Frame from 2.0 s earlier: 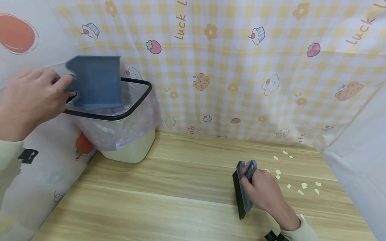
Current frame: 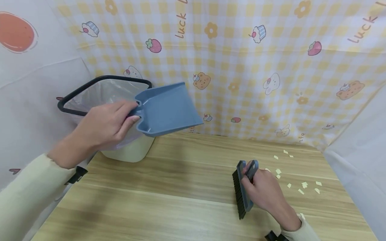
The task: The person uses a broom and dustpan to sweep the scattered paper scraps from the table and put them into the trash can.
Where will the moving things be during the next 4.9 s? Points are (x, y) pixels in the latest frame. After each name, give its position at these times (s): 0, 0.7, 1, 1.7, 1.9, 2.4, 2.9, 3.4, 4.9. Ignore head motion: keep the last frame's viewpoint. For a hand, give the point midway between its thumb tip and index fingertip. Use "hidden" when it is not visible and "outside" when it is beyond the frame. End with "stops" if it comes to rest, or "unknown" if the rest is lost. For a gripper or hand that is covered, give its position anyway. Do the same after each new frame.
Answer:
blue plastic dustpan: (167, 110) (193, 148) (200, 164) (210, 181) stops
blue hand broom with black bristles: (244, 187) (243, 188) (243, 188) (244, 189) (244, 188) (243, 188) (243, 188) (244, 188) (292, 148)
left hand: (135, 112) (168, 149) (176, 161) (190, 177) stops
right hand: (243, 176) (242, 176) (242, 176) (242, 177) (242, 176) (242, 177) (242, 177) (244, 176) (294, 148)

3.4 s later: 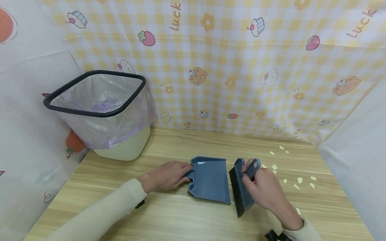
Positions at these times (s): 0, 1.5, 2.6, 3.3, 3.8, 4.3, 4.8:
blue hand broom with black bristles: (241, 185) (289, 144) (279, 149) (266, 161) (260, 172) (263, 172) (280, 179)
bunch of pale yellow paper scraps: (275, 161) (275, 161) (270, 166) (268, 169) (258, 178) (257, 186) (257, 186)
right hand: (241, 173) (291, 144) (281, 153) (269, 165) (265, 177) (268, 178) (276, 174)

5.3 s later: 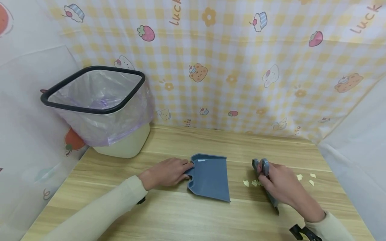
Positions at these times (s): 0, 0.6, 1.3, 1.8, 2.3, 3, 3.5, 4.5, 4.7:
blue plastic dustpan: (207, 177) (208, 177) (207, 177) (205, 177) (207, 178) (207, 177) (207, 176) (206, 157) (206, 152)
blue hand broom with black bristles: (265, 183) (248, 179) (225, 175) (219, 171) (239, 170) (249, 176) stops
bunch of pale yellow paper scraps: (253, 183) (237, 182) (221, 179) (210, 177) (209, 177) (209, 177) (209, 175) (208, 157) (208, 153)
left hand: (188, 172) (188, 172) (188, 172) (187, 172) (188, 172) (187, 174) (187, 170) (185, 152) (184, 147)
right hand: (259, 175) (243, 168) (221, 164) (217, 159) (238, 157) (248, 163) stops

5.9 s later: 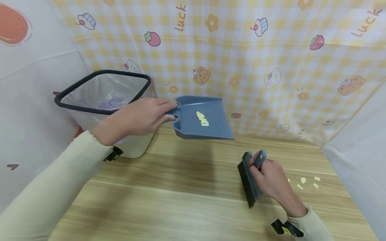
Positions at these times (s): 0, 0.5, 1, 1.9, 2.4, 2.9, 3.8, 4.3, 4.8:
blue plastic dustpan: (201, 118) (177, 98) (144, 86) (100, 80) (96, 83) (105, 83) (96, 73) (112, 76) (143, 89)
bunch of pale yellow paper scraps: (203, 119) (180, 100) (148, 86) (105, 82) (99, 85) hidden hidden hidden hidden
left hand: (172, 112) (149, 95) (114, 86) (67, 83) (62, 84) (70, 78) (58, 78) (80, 80) (110, 93)

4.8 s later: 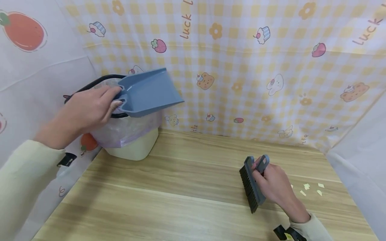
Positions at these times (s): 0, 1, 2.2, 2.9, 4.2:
blue plastic dustpan: (148, 93) (192, 141) (214, 180) (216, 182) (217, 183)
blue hand broom with black bristles: (252, 183) (252, 183) (252, 184) (252, 184) (320, 179)
left hand: (118, 97) (167, 140) (192, 175) (196, 178) (198, 179)
right hand: (252, 170) (252, 170) (252, 171) (252, 170) (324, 167)

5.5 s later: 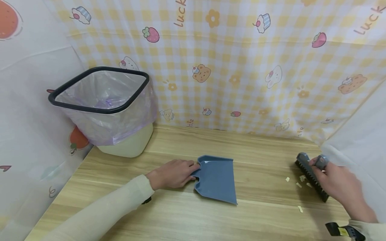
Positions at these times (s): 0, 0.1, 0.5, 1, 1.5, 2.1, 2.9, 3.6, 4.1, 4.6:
blue hand broom with black bristles: (312, 175) (309, 175) (296, 174) (276, 176) (266, 177) (304, 191) (292, 192) (264, 180) (248, 177) (237, 176)
bunch of pale yellow paper scraps: (302, 181) (300, 181) (291, 183) (273, 186) (265, 189) (264, 188) (264, 188) (252, 184) (240, 182) (231, 180)
right hand: (313, 165) (309, 165) (292, 168) (272, 173) (265, 178) (302, 184) (290, 179) (262, 167) (245, 166) (233, 165)

